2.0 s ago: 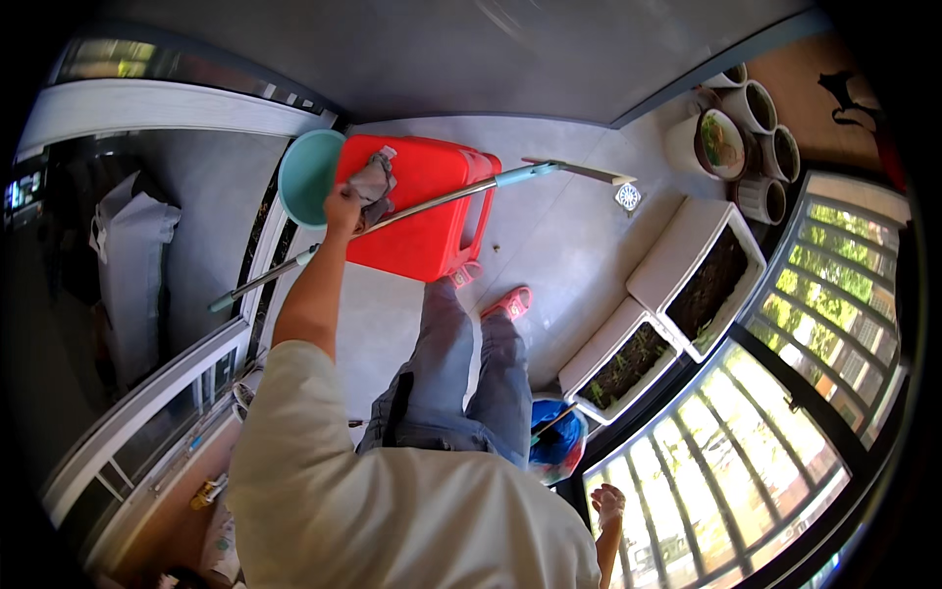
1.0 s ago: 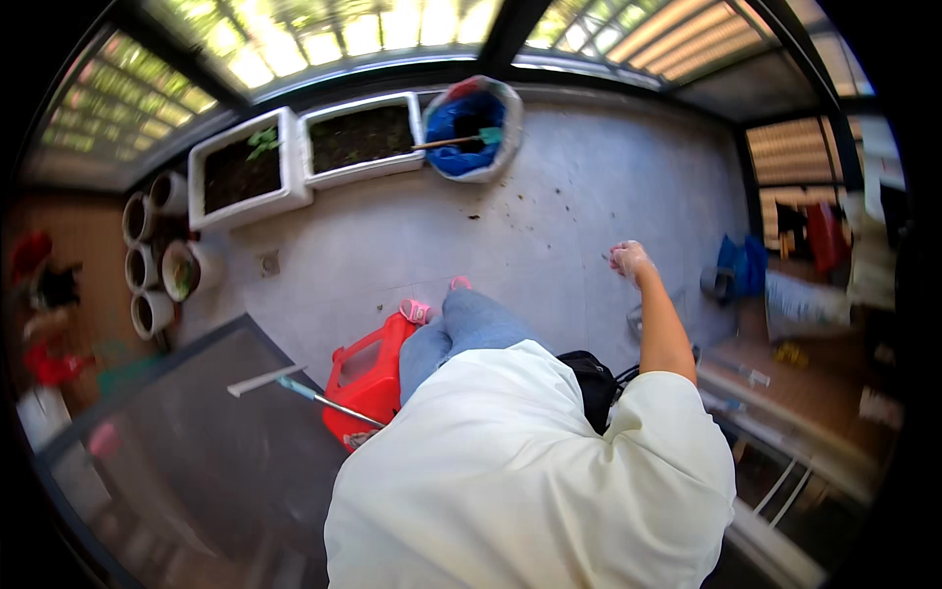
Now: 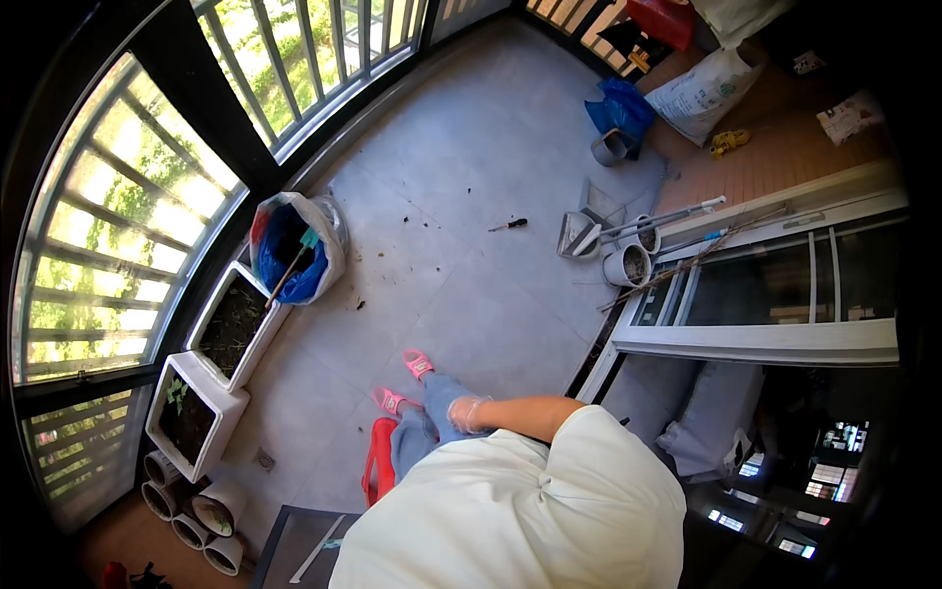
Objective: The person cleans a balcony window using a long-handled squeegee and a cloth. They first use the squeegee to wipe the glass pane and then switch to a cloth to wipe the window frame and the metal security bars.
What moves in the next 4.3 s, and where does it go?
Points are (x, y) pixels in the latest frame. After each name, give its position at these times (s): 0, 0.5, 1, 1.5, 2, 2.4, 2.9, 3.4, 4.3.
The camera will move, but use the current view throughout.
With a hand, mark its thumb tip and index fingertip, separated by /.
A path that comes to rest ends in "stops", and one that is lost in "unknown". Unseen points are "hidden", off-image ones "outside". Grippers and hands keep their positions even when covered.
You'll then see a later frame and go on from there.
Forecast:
long-handled metal squeegee: (327, 545) (386, 539) (427, 529) (428, 508) stops
grey-brown cloth: (424, 539) (424, 539) (424, 539) (438, 540) (459, 582) outside outside (446, 565) (428, 544)
left hand: (402, 480)/(403, 482) (420, 492)/(424, 492) (481, 500)/(483, 505) (451, 553)/(450, 552) outside/(446, 586) outside outside (458, 584)/(453, 581) (424, 572)/(413, 576)
right hand: (460, 429)/(457, 426) (513, 414)/(509, 408) (535, 375)/(533, 370) (512, 380)/(514, 381) (461, 375)/(463, 375) (449, 371)/(454, 371) (474, 344)/(472, 345) (479, 340)/(477, 341) (430, 526)/(403, 536)

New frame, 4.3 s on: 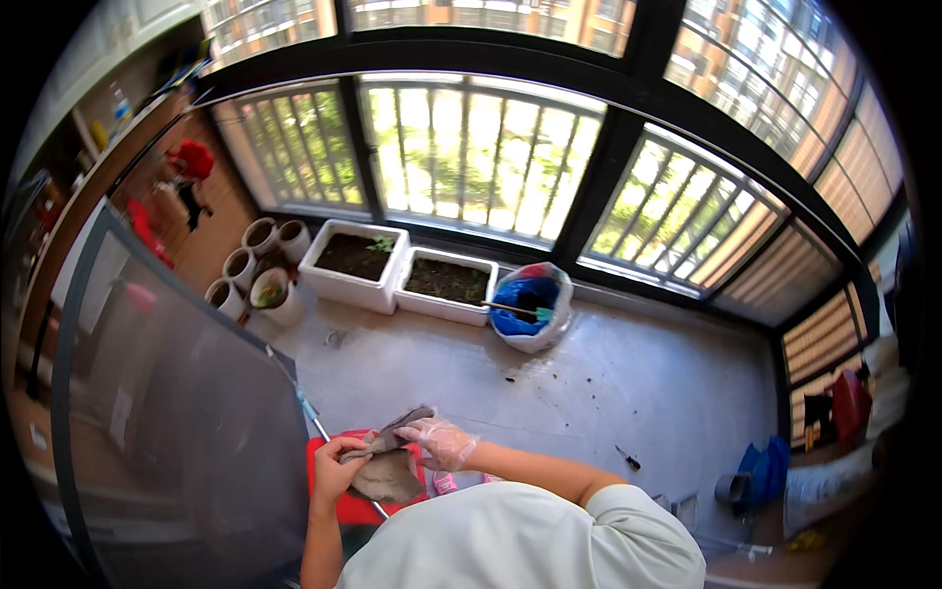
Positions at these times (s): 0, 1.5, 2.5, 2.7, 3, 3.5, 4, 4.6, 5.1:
long-handled metal squeegee: (333, 446) (333, 446) (333, 446) (333, 446) (355, 481) (351, 483) (325, 419) (421, 292) (488, 304)
grey-brown cloth: (387, 462) (423, 445) (357, 487) (328, 503) (319, 496) stops
left hand: (369, 456)/(363, 446) (371, 454)/(374, 444) (335, 501)/(332, 490) (326, 503)/(324, 498) (402, 512)/(388, 521) (405, 531)/(399, 532) (344, 427)/(340, 425) (408, 263)/(403, 268) (432, 257)/(440, 266)
right hand: (417, 454)/(399, 432) (473, 451)/(470, 444) (475, 447)/(471, 445) (473, 458)/(469, 458) (479, 471)/(477, 472) (457, 469)/(455, 470) (392, 494)/(369, 477) (452, 340)/(455, 322) (606, 426)/(608, 416)

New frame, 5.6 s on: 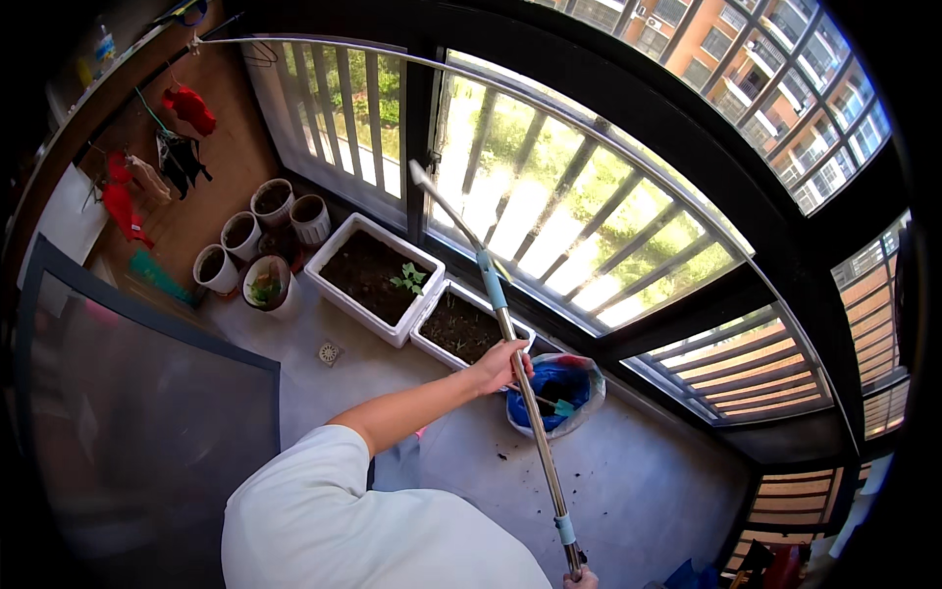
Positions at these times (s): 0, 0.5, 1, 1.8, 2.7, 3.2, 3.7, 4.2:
long-handled metal squeegee: (534, 415) (530, 399) (510, 301) (485, 201) (512, 242) (475, 181) (492, 195) (548, 270)
left hand: (522, 339)/(521, 351) (520, 308)/(514, 322) (487, 233)/(491, 244) (466, 167)/(471, 175) (516, 211)/(521, 221) (460, 168)/(470, 175) (487, 179)/(493, 187) (552, 235)/(549, 246)
right hand: (565, 575)/(572, 564) (556, 554)/(560, 548) (550, 470)/(569, 442) (533, 359)/(547, 345) (511, 434)/(521, 425) (502, 363)/(519, 353) (499, 383)/(509, 377) (496, 458)/(495, 456)

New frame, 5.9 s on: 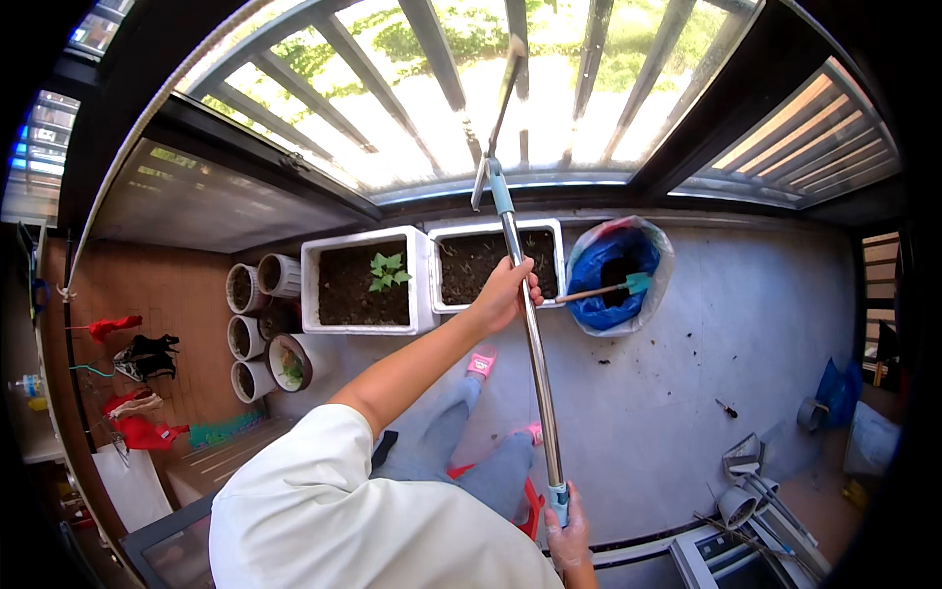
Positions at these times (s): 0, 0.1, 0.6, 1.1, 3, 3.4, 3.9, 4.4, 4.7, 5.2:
long-handled metal squeegee: (539, 368) (546, 382) (538, 361) (501, 308) (496, 285) (572, 297) (617, 309) (599, 306) (612, 302) (674, 307)
left hand: (530, 259)/(527, 267) (542, 282)/(538, 291) (528, 271)/(524, 281) (448, 198)/(458, 211) (440, 155)/(448, 166) (526, 153)/(528, 166) (605, 182)/(602, 193) (548, 161)/(553, 178) (538, 148)/(543, 163) (639, 154)/(639, 170)
right hand: (546, 509)/(572, 480) (547, 518)/(572, 491) (553, 505)/(565, 481) (596, 490)/(610, 448) (556, 450)/(569, 407) (607, 458)/(621, 416) (618, 450)/(624, 422) (635, 470)/(647, 431) (657, 444)/(669, 400) (683, 442)/(686, 409)

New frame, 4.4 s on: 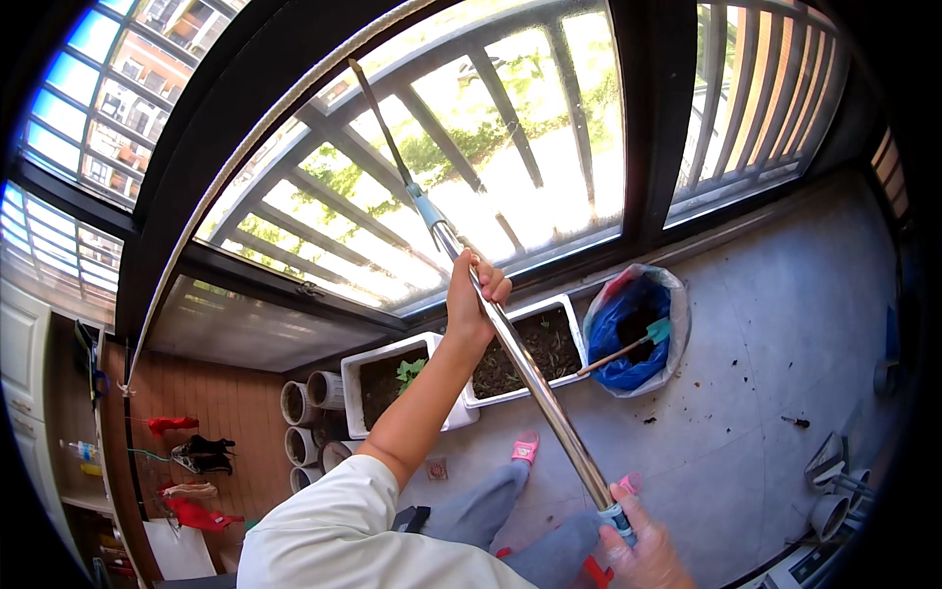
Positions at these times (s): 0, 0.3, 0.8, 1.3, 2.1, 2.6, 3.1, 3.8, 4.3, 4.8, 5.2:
long-handled metal squeegee: (527, 368) (548, 361) (630, 346) (628, 359) (615, 337) (622, 331) (631, 316) (653, 352) (610, 374) (567, 331) (569, 352)
left hand: (468, 250)/(474, 263) (464, 241)/(472, 252) (559, 209)/(563, 224) (566, 229)/(571, 247) (540, 206)/(543, 219) (530, 172)/(527, 188) (538, 150)/(535, 171) (599, 235)/(596, 245) (538, 258)/(544, 262) (515, 207)/(511, 219) (542, 275)/(539, 281)
right hand: (611, 528)/(617, 485) (633, 497)/(641, 447) (681, 488)/(685, 450) (687, 507)/(687, 470) (690, 493)/(682, 455) (705, 489)/(676, 459) (714, 470)/(683, 441) (713, 483)/(694, 460) (692, 503)/(681, 474) (624, 438)/(614, 425) (613, 436)/(604, 431)

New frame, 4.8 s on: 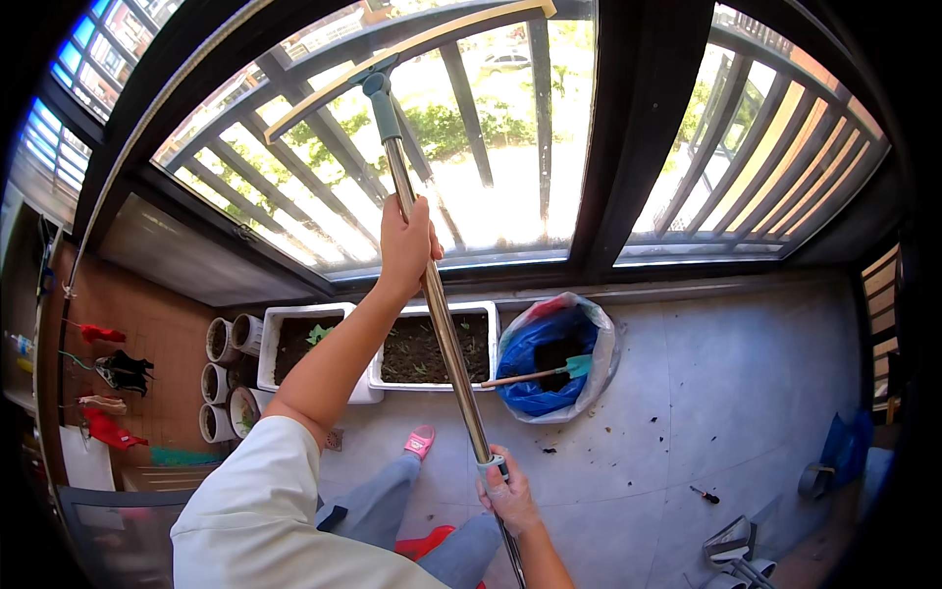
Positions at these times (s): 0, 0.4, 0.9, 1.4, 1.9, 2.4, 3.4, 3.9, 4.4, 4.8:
long-handled metal squeegee: (446, 342) (464, 361) (476, 386) (418, 405) (351, 377) (361, 371) (420, 383) (426, 390) (427, 374) (435, 386)
left hand: (425, 198)/(419, 209) (458, 276)/(453, 281) (474, 315)/(469, 319) (407, 336)/(402, 340) (344, 314)/(341, 318) (352, 306)/(347, 309) (420, 326)/(415, 329) (425, 338)/(421, 341) (423, 314)/(419, 317) (433, 332)/(428, 335)
right hand: (486, 468)/(484, 450) (490, 459)/(486, 451) (493, 470)/(490, 465) (446, 497)/(454, 489) (367, 466)/(379, 465) (374, 465)/(387, 466) (422, 444)/(431, 446) (432, 457)/(441, 457) (434, 437)/(443, 435) (439, 454)/(448, 453)

